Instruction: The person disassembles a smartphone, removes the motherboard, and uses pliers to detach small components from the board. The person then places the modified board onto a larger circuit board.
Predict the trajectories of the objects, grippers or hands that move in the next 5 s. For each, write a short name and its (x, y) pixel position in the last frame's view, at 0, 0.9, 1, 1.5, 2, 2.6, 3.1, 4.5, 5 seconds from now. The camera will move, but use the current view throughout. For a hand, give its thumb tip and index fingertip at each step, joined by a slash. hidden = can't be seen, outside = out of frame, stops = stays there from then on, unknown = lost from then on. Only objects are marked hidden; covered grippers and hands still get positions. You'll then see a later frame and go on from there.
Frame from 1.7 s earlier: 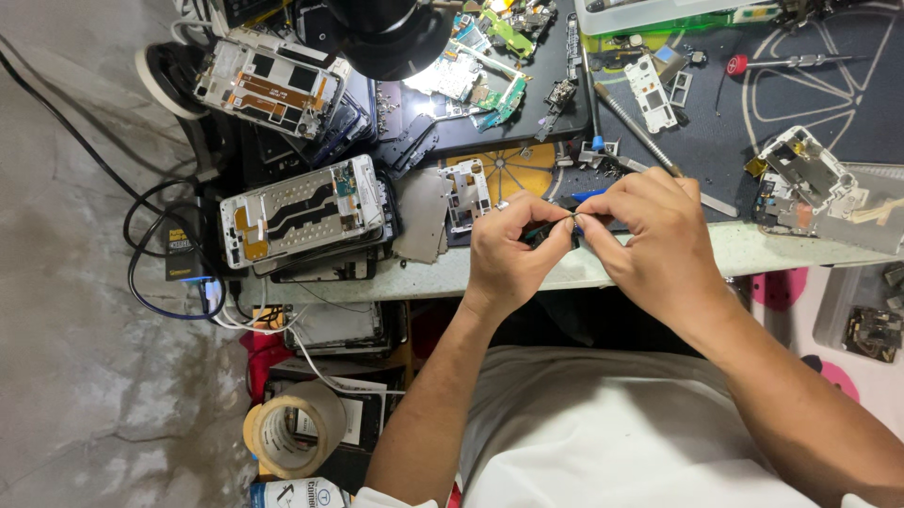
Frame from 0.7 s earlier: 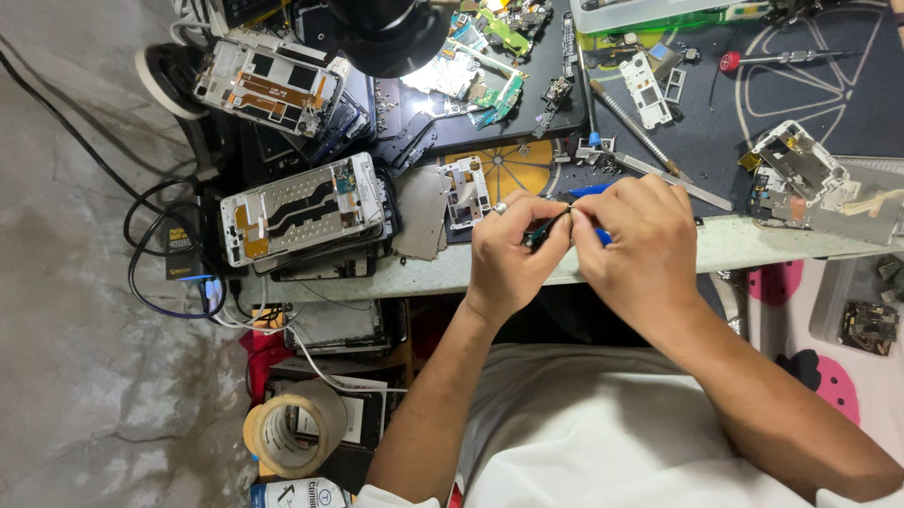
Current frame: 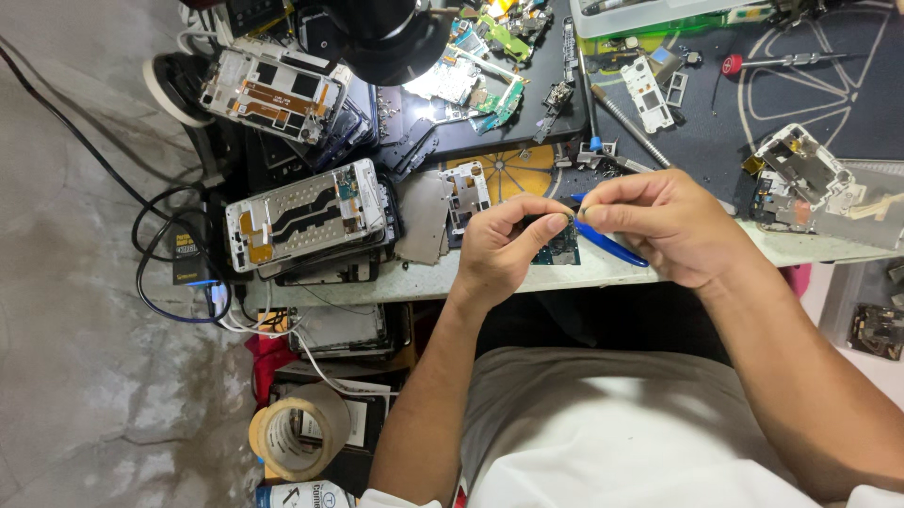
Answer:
small dark teal phone motherboard: (555, 244) (572, 235) (574, 235) (572, 223) (576, 215) (590, 204) (590, 191) (594, 203) (590, 216)
narrow teal circuit strip: hidden (707, 106) (716, 93) (725, 112) stops
left hand: (560, 221)/(567, 215) (553, 211)/(553, 202) (553, 211)/(552, 204) (550, 202)/(547, 192) (543, 200)/(556, 180) (554, 213)/(562, 181) (571, 223)/(567, 180) (569, 229)/(573, 188) (566, 218)/(563, 195)
right hand: (597, 213)/(589, 209) (733, 110)/(731, 104) (748, 105)/(742, 95) (622, 219)/(612, 186) (608, 227)/(602, 196) (617, 215)/(615, 183) (588, 218)/(593, 204) (584, 220)/(595, 206) (593, 219)/(600, 190)

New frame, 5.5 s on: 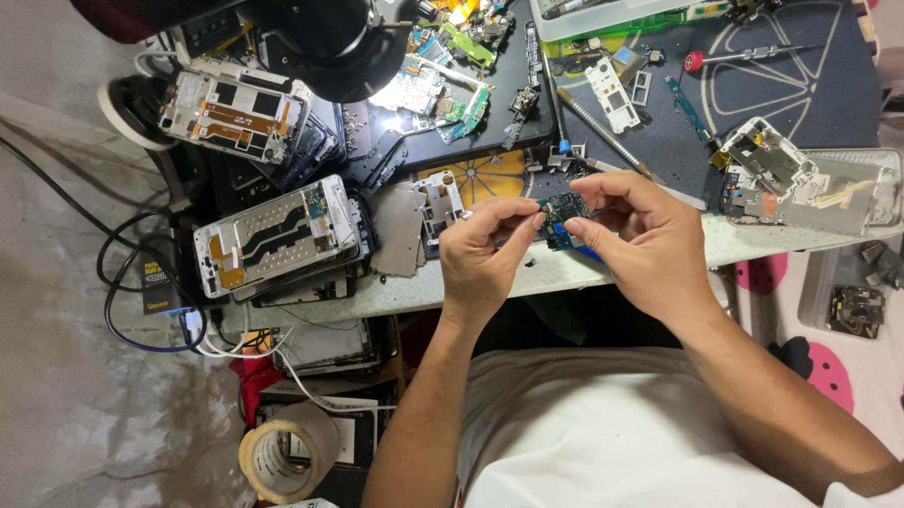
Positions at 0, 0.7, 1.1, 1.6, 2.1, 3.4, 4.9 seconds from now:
right hand: (570, 230)/(576, 188) (575, 231)/(577, 194) (579, 226)/(583, 190) (581, 223)/(584, 190) (584, 223)/(591, 191) (578, 224)/(578, 199) (580, 230)/(585, 207)

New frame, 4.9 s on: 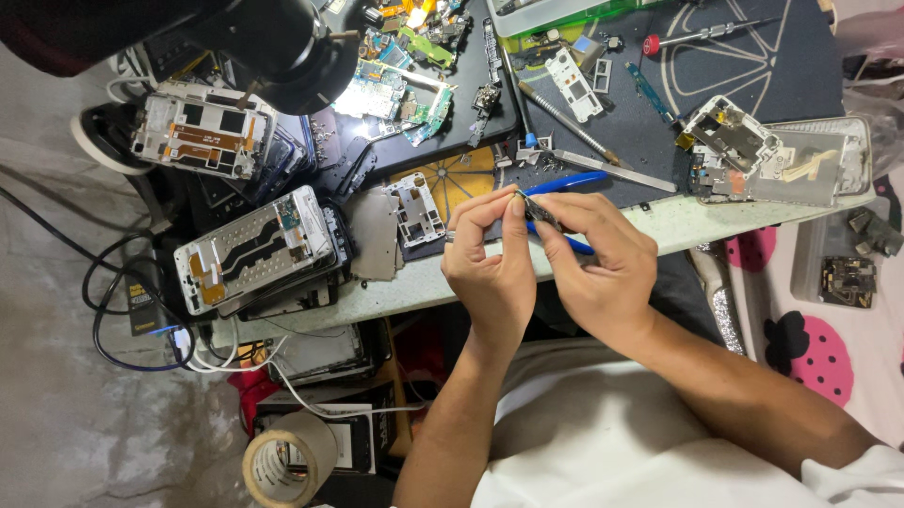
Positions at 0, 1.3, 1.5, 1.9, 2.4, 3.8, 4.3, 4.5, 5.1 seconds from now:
small dark teal phone motherboard: (541, 213) (554, 210) (558, 208) (553, 207) (556, 210) (552, 209) (569, 202) (569, 201) (562, 205)
left hand: (516, 202)/(513, 201) (528, 204)/(519, 205) (532, 205)/(519, 203) (532, 210)/(513, 191) (531, 206)/(520, 193) (526, 212)/(519, 205) (517, 214)/(509, 209) (484, 186)/(482, 181) (402, 45)/(418, 31)
right hand: (545, 223)/(546, 200) (559, 216)/(559, 193) (562, 213)/(561, 192) (557, 215)/(557, 192) (560, 215)/(561, 191) (562, 213)/(558, 194) (577, 200)/(577, 179) (576, 201)/(577, 179) (572, 209)/(572, 185)

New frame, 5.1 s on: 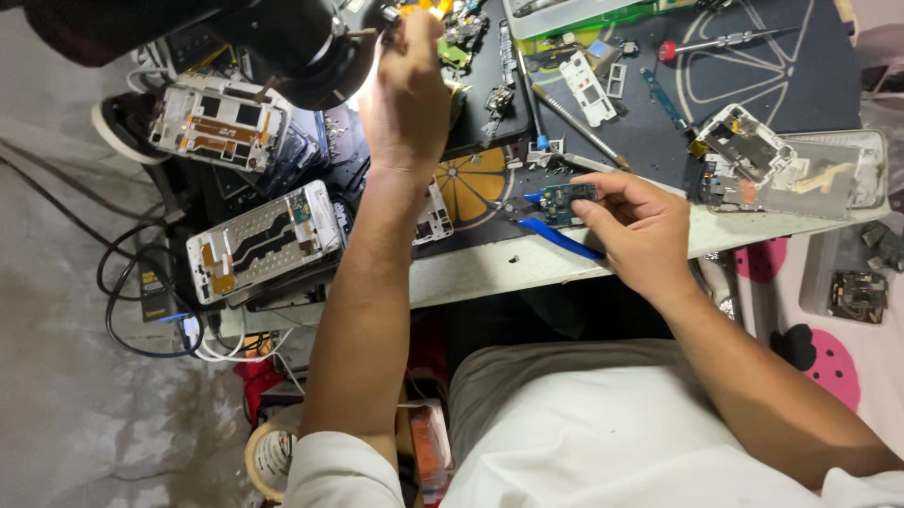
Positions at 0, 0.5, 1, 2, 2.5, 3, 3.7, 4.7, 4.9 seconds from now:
small dark teal phone motherboard: (568, 205) (564, 205) (567, 207) (571, 199) (570, 183) (543, 183) (544, 186) (531, 192) (535, 191)
left hand: (416, 43)/(432, 29) (371, 38)/(374, 43) (481, 126)/(465, 138) (505, 267)/(499, 259) (546, 207)/(539, 186) (518, 195)/(516, 187) (525, 206)/(517, 182) (538, 224)/(511, 167) (544, 227)/(500, 164)
right hand: (578, 209)/(579, 185) (575, 211)/(575, 188) (577, 211)/(578, 190) (579, 202)/(581, 180) (604, 174)/(594, 166) (574, 195)/(571, 172) (541, 224)/(571, 159) (549, 223)/(546, 164) (559, 217)/(548, 156)

